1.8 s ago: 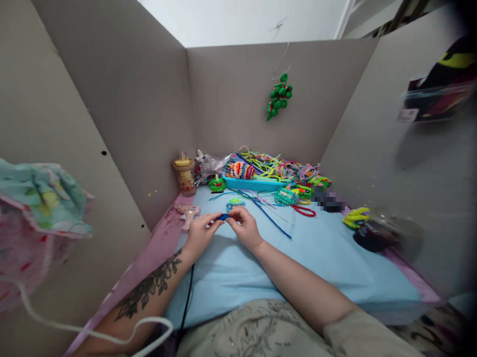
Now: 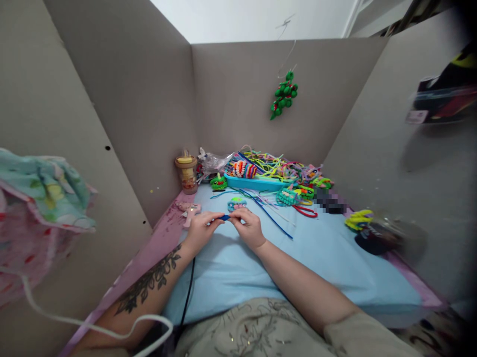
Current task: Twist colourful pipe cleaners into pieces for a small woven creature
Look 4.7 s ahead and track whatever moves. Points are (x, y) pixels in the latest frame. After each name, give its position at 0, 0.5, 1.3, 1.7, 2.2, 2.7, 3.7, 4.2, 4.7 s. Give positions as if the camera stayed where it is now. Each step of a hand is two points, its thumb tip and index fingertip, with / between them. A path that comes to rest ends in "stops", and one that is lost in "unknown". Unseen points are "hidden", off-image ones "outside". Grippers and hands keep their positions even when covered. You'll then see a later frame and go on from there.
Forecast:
left hand: (223, 221)/(225, 216) (222, 218)/(226, 214) (222, 226)/(222, 228) (223, 227)/(221, 228) (223, 225)/(220, 227) (223, 226)/(220, 228) (223, 226)/(220, 227) (223, 225)/(221, 227) (220, 216)/(221, 218)
right hand: (229, 218)/(228, 218) (231, 216)/(230, 216) (228, 223)/(228, 222) (228, 223)/(228, 222) (228, 223)/(228, 222) (227, 224)/(228, 223) (228, 224)/(227, 223) (228, 223)/(227, 222) (228, 219)/(221, 210)

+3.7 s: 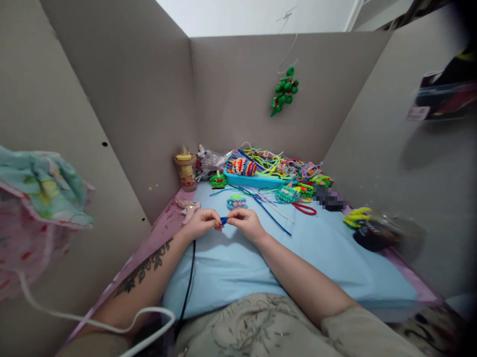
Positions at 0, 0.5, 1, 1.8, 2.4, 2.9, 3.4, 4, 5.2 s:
small dark blue pipe cleaner piece: (224, 220) (223, 220) (220, 208) (217, 203) (224, 211) (228, 220) (229, 221) stops
left hand: (222, 223)/(219, 225) (222, 222)/(220, 224) (219, 213)/(220, 215) (216, 210)/(217, 208) (225, 217)/(214, 211) (229, 226)/(221, 217) (226, 227)/(227, 226) stops
right hand: (227, 221)/(226, 220) (227, 220)/(226, 220) (227, 216)/(221, 207) (236, 210)/(233, 214) (232, 215)/(235, 218) (232, 218)/(229, 213) (232, 220)/(230, 219) (232, 224)/(231, 222) (230, 225)/(231, 223)

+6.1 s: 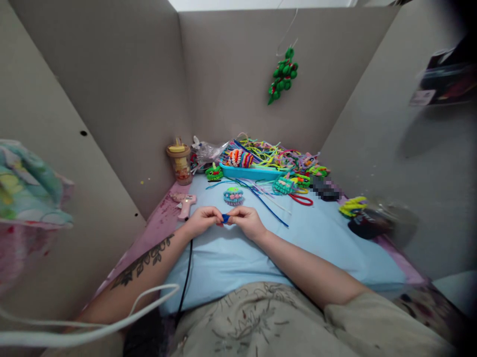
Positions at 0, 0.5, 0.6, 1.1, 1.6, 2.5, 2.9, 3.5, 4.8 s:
small dark blue pipe cleaner piece: (226, 218) (226, 218) (226, 218) (223, 208) (223, 208) (227, 208) (225, 208) (222, 204) (227, 206)
left hand: (222, 220)/(221, 221) (223, 220)/(222, 221) (224, 220)/(222, 221) (221, 213)/(221, 213) (223, 212)/(213, 206) (226, 213)/(224, 218) (225, 212)/(222, 218) (222, 209)/(220, 215) (225, 211)/(226, 212)
right hand: (227, 220)/(227, 218) (227, 220)/(228, 219) (227, 219)/(227, 218) (230, 214)/(231, 192) (235, 205)/(242, 212) (228, 210)/(232, 213) (227, 211)/(229, 211) (234, 210)/(235, 208) (228, 209)/(224, 209)

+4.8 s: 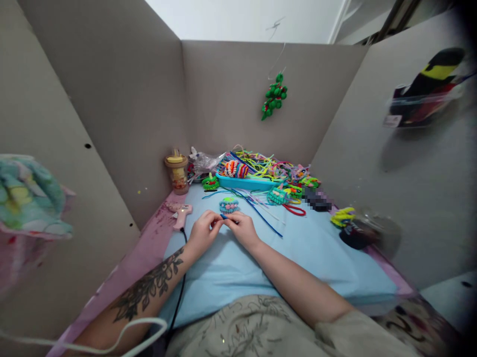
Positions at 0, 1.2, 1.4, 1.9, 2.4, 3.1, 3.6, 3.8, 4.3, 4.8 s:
small dark blue pipe cleaner piece: (223, 216) (218, 211) (223, 207) (227, 203) (226, 201) (221, 200) stops
left hand: (221, 221)/(222, 223) (217, 215)/(217, 218) (222, 212)/(222, 215) (224, 206)/(224, 208) (221, 201)/(222, 200) (218, 206)/(221, 206) stops
right hand: (224, 220)/(220, 219) (237, 204)/(232, 213) (231, 211)/(236, 210) (233, 204)/(231, 202) (231, 199)/(229, 202) (223, 199)/(225, 199) stops

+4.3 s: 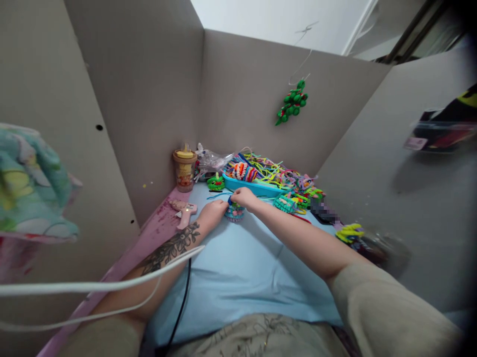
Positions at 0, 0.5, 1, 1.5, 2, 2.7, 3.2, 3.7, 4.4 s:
small dark blue pipe cleaner piece: (230, 201) (230, 200) (229, 204) (230, 204) (230, 205) (231, 206) (231, 205) (236, 206) (244, 208)
left hand: (226, 209)/(227, 210) (226, 209)/(228, 211) (225, 209)/(228, 211) (220, 206)/(225, 205) (226, 211)/(229, 212) (228, 209)/(228, 198) (225, 209)/(223, 203) (223, 213)/(223, 202) (240, 206)/(231, 196)
right hand: (231, 201)/(231, 201) (231, 202)/(231, 202) (231, 203)/(231, 204) (233, 197)/(230, 197) (231, 207)/(231, 207) (240, 211)/(230, 201) (231, 201)/(233, 204) (230, 212)/(228, 200) (238, 223)/(244, 199)

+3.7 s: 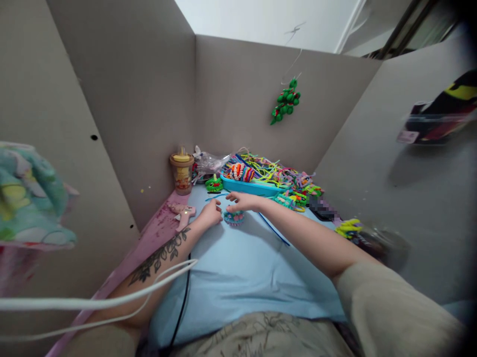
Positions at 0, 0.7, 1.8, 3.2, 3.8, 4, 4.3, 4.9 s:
small dark blue pipe cleaner piece: (234, 207) (241, 208) (240, 215) (245, 213) (240, 211) (241, 208) (233, 207) (221, 206)
left hand: (222, 214)/(221, 204) (236, 207)/(229, 198) (239, 218)/(233, 194) (248, 225)/(240, 200) (242, 220)/(234, 201) (240, 218)/(233, 200) (234, 214)/(231, 199) (219, 209)/(222, 204)
right hand: (228, 214)/(226, 201) (236, 224)/(240, 200) (244, 214)/(243, 216) (250, 212)/(246, 213) (244, 212)/(238, 204) (246, 211)/(242, 199) (236, 223)/(243, 196) (237, 220)/(234, 204)

